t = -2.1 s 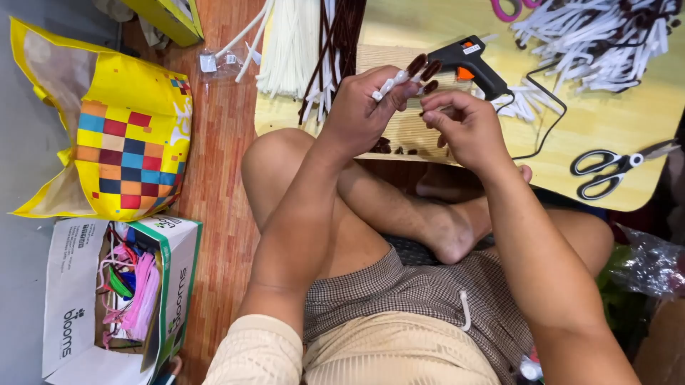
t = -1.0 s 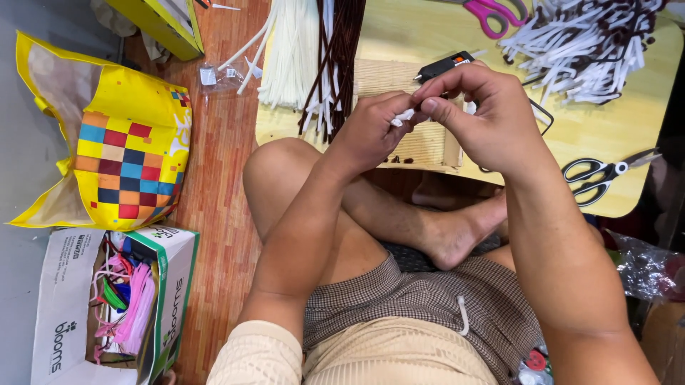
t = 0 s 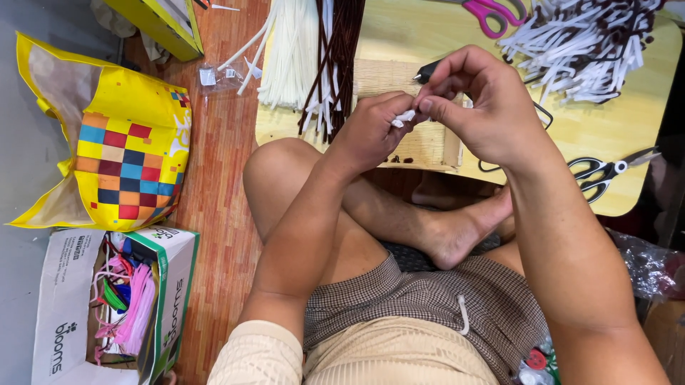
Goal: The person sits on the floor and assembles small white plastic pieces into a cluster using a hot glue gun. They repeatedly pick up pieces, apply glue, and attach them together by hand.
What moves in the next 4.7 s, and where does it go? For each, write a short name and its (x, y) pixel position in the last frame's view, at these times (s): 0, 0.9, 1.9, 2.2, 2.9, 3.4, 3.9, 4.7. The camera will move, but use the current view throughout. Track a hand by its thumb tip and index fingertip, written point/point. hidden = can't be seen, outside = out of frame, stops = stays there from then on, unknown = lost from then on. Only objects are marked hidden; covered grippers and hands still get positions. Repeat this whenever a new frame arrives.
bunch of brown-tipped white pipe cleaners: (406, 117) (380, 79) (419, 105) (410, 119) (412, 125) (418, 118) (374, 78) (384, 80)
left hand: (405, 125)/(421, 111) (390, 86)/(390, 101) (423, 110)/(415, 125) (408, 129)/(424, 122) (413, 134)/(432, 119) (428, 125)/(425, 122) (384, 85)/(390, 94) (395, 83)/(390, 111)
right hand: (420, 103)/(434, 83) (378, 128)/(379, 122) (445, 115)/(447, 86) (425, 118)/(425, 116) (428, 122)/(425, 117) (441, 98)/(443, 16) (382, 136)/(382, 127) (392, 138)/(388, 133)

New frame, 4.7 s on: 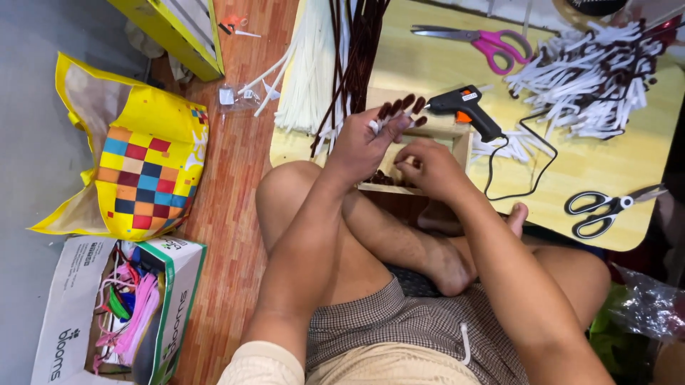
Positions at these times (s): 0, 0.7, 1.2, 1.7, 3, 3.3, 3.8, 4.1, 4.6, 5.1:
bunch of brown-tipped white pipe cleaners: (397, 113) (431, 184) (423, 188) (423, 186) (569, 72) hidden hidden hidden hidden hidden
left hand: (408, 117)/(402, 141) (434, 196)/(414, 206) (433, 205)/(409, 211) (430, 200)/(408, 208) (566, 93)/(563, 81) (563, 87)/(563, 49) (546, 216)/(552, 213) (499, 228)/(495, 223) (457, 229)/(470, 206) (464, 229)/(473, 217)
right hand: (402, 164)/(398, 159) (430, 172)/(428, 169) (424, 184)/(422, 177) (420, 182)/(418, 136) (538, 225)/(550, 213) (538, 219)/(550, 207) (542, 216)/(549, 203) (497, 225)/(506, 207) (508, 168)/(513, 151) (508, 156)/(513, 144)

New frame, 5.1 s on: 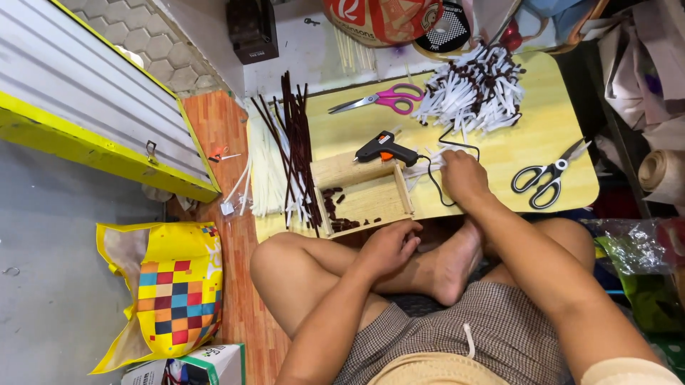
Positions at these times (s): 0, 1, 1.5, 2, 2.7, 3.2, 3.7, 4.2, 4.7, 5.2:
bunch of short white pipe cleaners: (439, 161) (461, 160) (455, 177) (440, 192) (418, 206) (411, 216) (402, 218) (405, 211) (407, 217) (411, 217)
left hand: (416, 240)/(421, 228) (413, 232)/(417, 226) (428, 197)/(427, 172) (420, 194)/(422, 186) (385, 204)/(387, 193) (393, 213)/(395, 209) (389, 210)/(388, 211) (387, 203)/(394, 197) (397, 218)/(397, 211) (397, 219)/(397, 214)
right hand: (443, 168)/(444, 157) (465, 165)/(468, 158) (457, 184)/(459, 174) (441, 196)/(435, 186) (416, 213)/(411, 212) (405, 222)/(400, 223) (398, 225)/(395, 219) (402, 216)/(399, 210) (403, 222)/(400, 220) (408, 219)/(408, 221)

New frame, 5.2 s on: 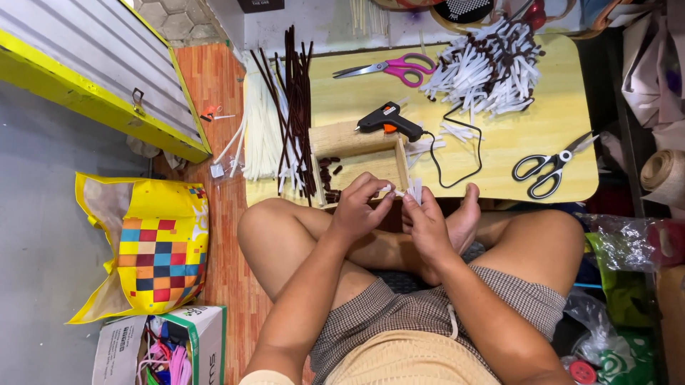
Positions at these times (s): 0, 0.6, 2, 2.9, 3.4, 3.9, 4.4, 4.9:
bunch of short white pipe cleaners: (409, 192) (404, 193) (404, 197) (401, 199) (398, 203) (397, 199) (390, 195) (388, 199)
left hand: (394, 193)/(395, 188) (394, 190)/(395, 179) (394, 192)/(397, 190) (402, 197)/(407, 187) (396, 198)/(399, 196) (414, 200)/(415, 192) (399, 200)/(404, 190) (397, 203)/(401, 199)
right hand: (405, 195)/(406, 196) (402, 196)/(403, 199) (398, 199)/(398, 205) (409, 201)/(404, 210) (412, 200)/(409, 206) (408, 199)/(410, 205) (406, 203)/(409, 214) (412, 205)/(413, 210)

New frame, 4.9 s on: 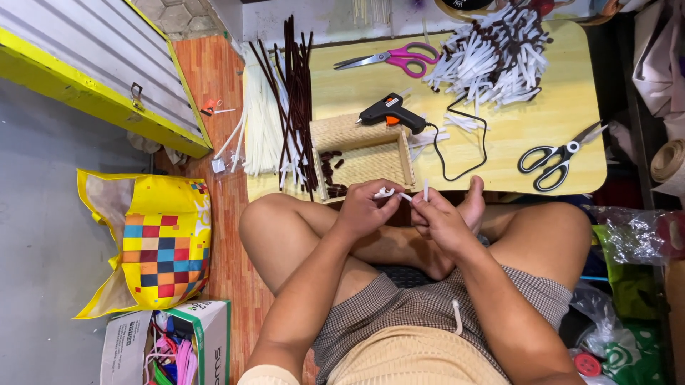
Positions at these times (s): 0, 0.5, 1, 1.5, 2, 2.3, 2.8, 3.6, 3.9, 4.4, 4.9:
bunch of short white pipe cleaners: (390, 194) (382, 188) (377, 185) (381, 200) (375, 197) (385, 196) (387, 200) (381, 205) (388, 210) (391, 214) (384, 201)
left hand: (399, 198)/(403, 193) (402, 189)/(408, 177) (392, 181)/(395, 188) (400, 202)/(403, 196) (400, 194)/(403, 187) (409, 187)/(416, 183) (409, 197)/(402, 213) (403, 201)/(394, 218) (401, 214)/(405, 229) (405, 220)/(413, 236) (400, 200)/(392, 220)
right hand: (415, 199)/(416, 204) (410, 198)/(406, 203) (411, 194)/(406, 207) (409, 205)/(406, 210) (399, 203)/(396, 200) (402, 197)/(403, 196) (400, 192)/(396, 184) (392, 209)/(393, 204) (398, 200)/(395, 200) (393, 202)/(393, 204) (405, 206)/(404, 203)

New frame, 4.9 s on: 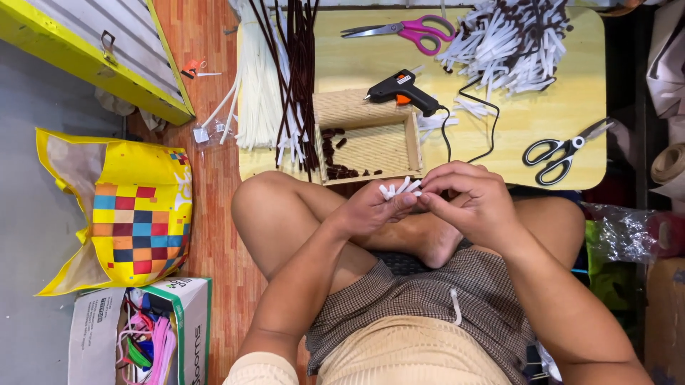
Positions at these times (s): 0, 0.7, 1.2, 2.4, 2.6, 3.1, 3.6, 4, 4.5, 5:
bunch of short white pipe cleaners: (400, 189) (401, 204) (413, 204) (415, 215) (412, 225) (409, 211) (411, 207) (408, 203) (408, 205) (377, 218)
left hand: (420, 190)/(409, 211) (425, 203)/(425, 222) (430, 215)/(430, 234) (427, 236)/(428, 254) (422, 240)/(422, 258) (420, 227)/(422, 242) (421, 214)/(411, 234) (422, 212)/(417, 234) (426, 210)/(419, 230) (422, 212)/(423, 229)
right hand: (421, 196)/(420, 193) (410, 202)/(411, 199) (412, 218)/(409, 205) (411, 206)/(415, 207) (404, 207)/(410, 212) (435, 197)/(425, 182) (420, 194)/(416, 194) (426, 206)/(420, 192) (412, 217)/(403, 191) (379, 221)/(377, 218)

